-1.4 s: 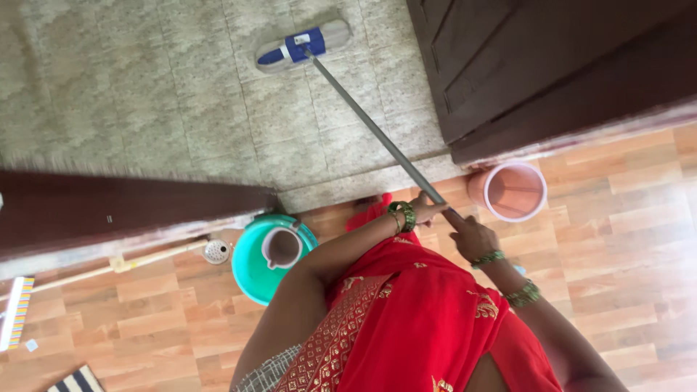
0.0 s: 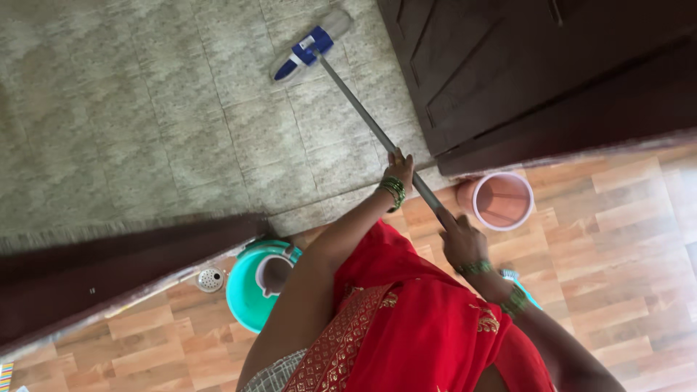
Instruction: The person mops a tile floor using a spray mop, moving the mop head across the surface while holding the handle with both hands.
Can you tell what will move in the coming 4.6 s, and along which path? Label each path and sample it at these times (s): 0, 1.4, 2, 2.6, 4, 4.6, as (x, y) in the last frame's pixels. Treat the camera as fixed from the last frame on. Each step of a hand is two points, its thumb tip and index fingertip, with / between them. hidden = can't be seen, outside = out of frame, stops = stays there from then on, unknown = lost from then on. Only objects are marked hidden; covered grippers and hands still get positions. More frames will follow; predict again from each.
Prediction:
flat mop with blue head and grey handle: (381, 136) (422, 195) (429, 200) (363, 78) (415, 195) (394, 145)
left hand: (407, 181)/(409, 154) (510, 308)/(527, 299) (531, 318)/(540, 310) (419, 163)/(431, 148) (510, 283)/(517, 274) (464, 224)/(471, 220)
right hand: (442, 234)/(441, 208) (526, 346)/(532, 307) (546, 341)/(554, 314) (424, 174)/(422, 146) (531, 315)/(520, 276) (470, 249)/(471, 225)

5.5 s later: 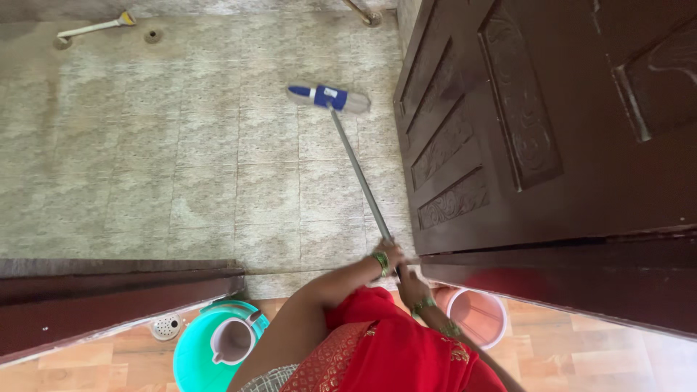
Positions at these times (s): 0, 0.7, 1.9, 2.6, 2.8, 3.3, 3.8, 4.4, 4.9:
flat mop with blue head and grey handle: (360, 177) (418, 263) (395, 244) (366, 146) (370, 167) (385, 205) (344, 142) (356, 191) (393, 265)
left hand: (393, 277)/(403, 261) outside/(526, 390) (447, 358)/(454, 354) (392, 217)/(392, 204) (397, 251)/(403, 239) (440, 291)/(442, 291) (377, 208)/(376, 202) (398, 266)/(397, 252) (510, 371)/(506, 351)
right hand: (394, 281)/(401, 259) outside/(545, 391) (456, 368)/(471, 354) (385, 229)/(394, 199) (395, 270)/(400, 237) (440, 318)/(451, 293) (372, 228)/(374, 201) (398, 288)/(396, 267) outside/(519, 356)

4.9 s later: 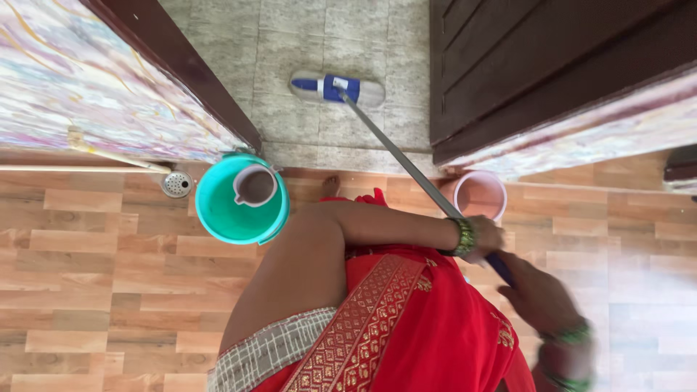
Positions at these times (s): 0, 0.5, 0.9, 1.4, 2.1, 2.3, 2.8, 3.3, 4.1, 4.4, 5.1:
flat mop with blue head and grey handle: (401, 158) (407, 193) (399, 153) (366, 58) (345, 86) (357, 121) (397, 196) (388, 151) (351, 43) (352, 99) (419, 196)
left hand: (484, 268)/(485, 252) (508, 313)/(521, 303) (480, 265)/(482, 257) (396, 149)/(405, 140) (383, 175)/(387, 169) (408, 199)/(405, 201) (482, 309)/(498, 303) (452, 258)/(460, 251) (386, 121)/(390, 110) (384, 189)/(390, 186) (476, 317)/(494, 311)
right hand: (501, 288)/(501, 253) (526, 338)/(533, 308) (490, 281)/(501, 264) (403, 165)/(408, 141) (385, 205)/(386, 177) (412, 235)/(409, 204) (499, 341)/(493, 298) (466, 278)/(463, 256) (393, 137)/(386, 120) (388, 213)/(385, 193) (490, 337)/(489, 315)

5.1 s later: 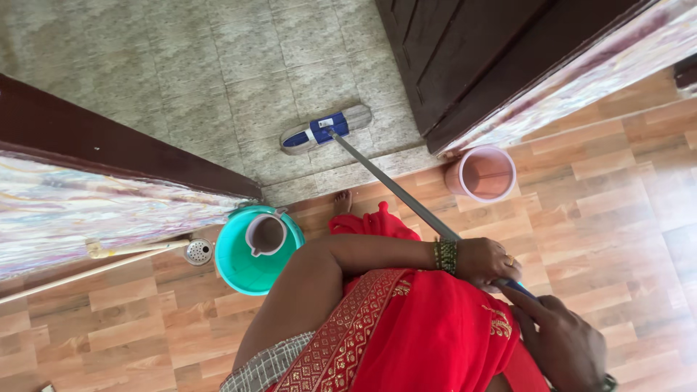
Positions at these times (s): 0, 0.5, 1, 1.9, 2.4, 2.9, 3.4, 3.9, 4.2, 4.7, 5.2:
flat mop with blue head and grey handle: (399, 192) (387, 158) (343, 61) (393, 161) (416, 196) (399, 154) (363, 52) (380, 118) (411, 168) (431, 211) (422, 160)
left hand: (500, 291)/(515, 279) (481, 251)/(488, 244) (401, 116)/(404, 97) (464, 261)/(463, 246) (514, 321)/(518, 308) (464, 260)/(475, 251) (408, 128)/(411, 111) (431, 218)/(439, 206) (483, 281)/(501, 265) (522, 333)/(544, 328) (483, 268)/(509, 261)
right hand: (512, 311)/(504, 287) (489, 263)/(486, 248) (409, 124)/(400, 106) (476, 263)/(470, 244) (536, 336)/(532, 312) (481, 271)/(485, 250) (406, 127)/(412, 116) (433, 219)/(438, 204) (498, 281)/(499, 261) (550, 356)/(555, 331) (502, 273)/(509, 255)

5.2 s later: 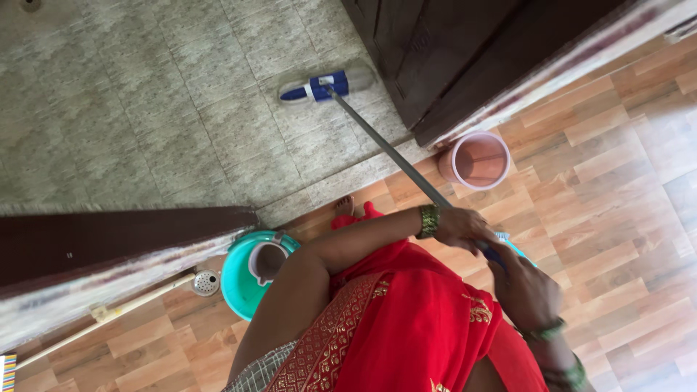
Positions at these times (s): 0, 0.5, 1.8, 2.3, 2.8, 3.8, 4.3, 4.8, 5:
flat mop with blue head and grey handle: (396, 158) (343, 61) (420, 218) (409, 193) (368, 99) (369, 146) (396, 212) (363, 165) (337, 122)
left hand: (475, 259)/(501, 248) (385, 129)/(397, 126) (523, 323)/(544, 302) (482, 283)/(511, 279) (429, 166)/(444, 162) (438, 210)/(435, 208) (497, 301)/(505, 287) (435, 241)/(439, 236) (395, 189)/(397, 188)
right hand: (491, 264)/(496, 245) (391, 141)/(394, 124) (549, 357)/(544, 315) (504, 312)/(496, 278) (426, 197)/(427, 178) (450, 246)/(439, 215) (519, 344)/(503, 298) (440, 275)/(438, 247) (396, 222)/(391, 189)

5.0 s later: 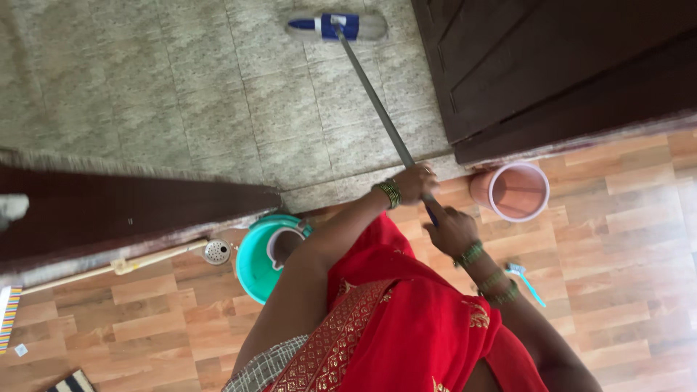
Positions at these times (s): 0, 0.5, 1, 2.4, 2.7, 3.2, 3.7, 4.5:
flat mop with blue head and grey handle: (383, 115) (346, 65) (343, 161) (372, 101) (339, 63) (350, 104) (392, 189) (348, 116)
left hand: (428, 193)/(430, 192) (378, 142)/(382, 135) (391, 217)/(393, 213) (440, 174)/(439, 169) (391, 132)/(394, 121) (413, 168)/(411, 163) (509, 241)/(502, 235) (436, 180)/(432, 179)
right hand: (426, 227)/(428, 193) (375, 175)/(370, 157) (401, 258)/(387, 243) (448, 197)/(448, 172) (390, 153)/(395, 127) (427, 198)/(415, 167) (539, 289)/(515, 245) (444, 206)/(440, 183)

